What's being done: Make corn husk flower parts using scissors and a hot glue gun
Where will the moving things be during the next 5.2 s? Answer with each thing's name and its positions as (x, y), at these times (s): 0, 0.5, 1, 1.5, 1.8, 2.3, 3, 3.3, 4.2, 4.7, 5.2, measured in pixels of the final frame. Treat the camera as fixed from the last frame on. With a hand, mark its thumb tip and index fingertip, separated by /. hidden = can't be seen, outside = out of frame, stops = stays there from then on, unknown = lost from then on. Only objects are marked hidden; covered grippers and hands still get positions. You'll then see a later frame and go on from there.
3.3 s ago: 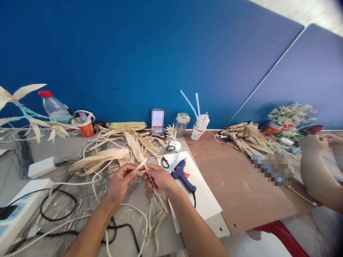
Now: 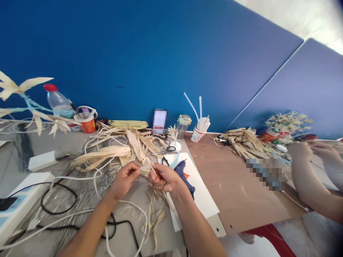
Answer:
small corn husk piece: (145, 168) (127, 158) (129, 159) (131, 156) (133, 158) (136, 161) (138, 163) (139, 163) (134, 161) (131, 161) (127, 161)
long thin corn husk strip: (162, 187) (157, 176) (157, 191) hidden hidden hidden hidden hidden (143, 207) stops
left hand: (142, 171)/(140, 174) (129, 160)/(128, 162) (132, 162)/(131, 161) (132, 162)/(130, 161) (137, 164)/(135, 165) (143, 168)/(139, 166) (139, 166)/(139, 164) (142, 167)/(139, 168) unknown
right hand: (149, 163)/(153, 177) (159, 155)/(157, 158) (149, 169)/(145, 167) (152, 163)/(151, 164) (151, 164)/(150, 164) (144, 170)/(143, 172) (147, 166)/(147, 168) (146, 167)/(144, 170) (165, 158)/(166, 152) (167, 158)/(169, 149) unknown

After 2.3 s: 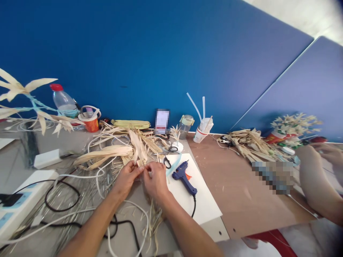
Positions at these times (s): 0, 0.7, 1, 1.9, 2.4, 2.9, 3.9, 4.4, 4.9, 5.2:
small corn husk piece: (138, 161) (140, 163) (141, 162) (136, 161) (133, 160) (130, 160) (139, 162) (139, 163) (123, 156) (122, 156)
black-handled scissors: (168, 155) (168, 155) (168, 155) (166, 158) (168, 156) (162, 159) (147, 166) (150, 166) (138, 177) (134, 183)
right hand: (146, 170)/(145, 172) (149, 166)/(149, 168) (147, 167)/(146, 170) (167, 158)/(168, 152) (169, 158)/(171, 149) unknown

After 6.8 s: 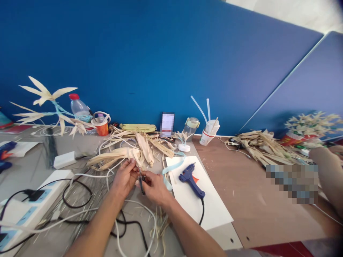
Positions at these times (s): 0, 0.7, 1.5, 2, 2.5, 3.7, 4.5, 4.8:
small corn husk piece: (134, 158) (135, 159) (139, 160) (144, 161) (146, 163) (135, 157) stops
black-handled scissors: (141, 179) (142, 179) (144, 178) (164, 162) (166, 161) (162, 165) (161, 171) (161, 173)
left hand: (139, 161)/(135, 161) (138, 161)/(134, 161) (143, 162)/(138, 163) (149, 166)/(147, 169) (152, 171)/(150, 170) (143, 162)/(141, 164) (140, 162)/(138, 167) (140, 163)/(138, 168)
right hand: (139, 182)/(136, 178) (139, 182)/(136, 179) (141, 179)/(137, 175) (155, 164)/(160, 156) (161, 161)/(165, 155) (159, 169)/(158, 161) (161, 179)/(157, 173) (163, 179)/(158, 173)

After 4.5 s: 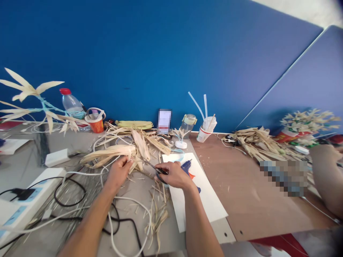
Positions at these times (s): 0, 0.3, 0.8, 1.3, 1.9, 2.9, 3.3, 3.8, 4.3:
black-handled scissors: (156, 168) (157, 170) (157, 171) (157, 172) (156, 172) (161, 166) (156, 161) (164, 157) (144, 170)
left hand: (135, 159)/(134, 165) (135, 160)/(133, 165) (135, 161)/(134, 165) (136, 161)/(134, 165) (134, 160)/(132, 164) (132, 157)/(129, 162) (142, 161)/(138, 164) stops
right hand: (157, 176)/(153, 170) (158, 177)/(154, 170) (158, 179)/(154, 171) (159, 178)/(154, 173) (157, 179)/(154, 174) (157, 169)/(155, 164) (150, 164)/(154, 153) (158, 158)/(160, 152) (142, 171)/(142, 163)

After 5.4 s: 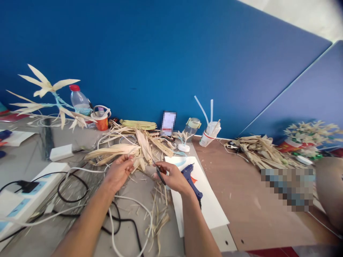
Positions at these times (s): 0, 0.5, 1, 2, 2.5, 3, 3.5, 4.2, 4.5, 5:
small corn husk piece: (130, 153) (131, 155) (132, 157) (134, 159) (134, 159) (134, 159) (134, 159) (134, 160) (134, 160) (132, 158)
black-handled scissors: (159, 169) (159, 171) (157, 175) (157, 179) (157, 179) (157, 180) (157, 180) (156, 179) (156, 179) (165, 164)
right hand: (156, 174)/(153, 167) (157, 177)/(153, 171) (158, 182)/(154, 177) (158, 186)/(155, 181) (159, 186)/(155, 180) (160, 187)/(156, 181) (160, 187)/(156, 182) (160, 186)/(156, 181) (160, 186)/(157, 182) (165, 168)/(166, 160)

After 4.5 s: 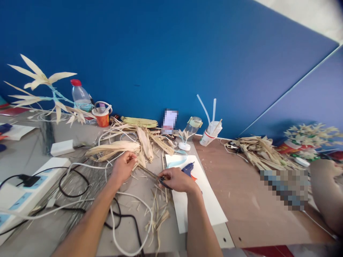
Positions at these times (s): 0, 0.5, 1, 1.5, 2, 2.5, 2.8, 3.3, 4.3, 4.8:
small corn husk piece: (135, 157) (134, 155) (136, 156) (132, 156) (143, 158) (151, 161) (151, 163) (151, 161) (149, 161) (154, 161)
black-handled scissors: (158, 176) (167, 162) (164, 165) (158, 166) (160, 170) stops
left hand: (137, 159)/(136, 158) (138, 156)/(135, 157) (140, 156)/(137, 156) (136, 155)/(131, 155) (141, 158)/(137, 158) (146, 160)/(143, 160) (149, 163)/(146, 163) (147, 160)/(145, 160) (149, 161)/(145, 162) (150, 163)/(148, 164)
right hand: (161, 184)/(158, 180) (166, 166)/(167, 158) (164, 167)/(166, 164) (166, 161)/(167, 157) (146, 161)/(144, 159) (158, 160)/(156, 162) (158, 161)/(155, 159) (152, 161)/(151, 160) (155, 158)/(154, 160) (154, 161)/(157, 163)

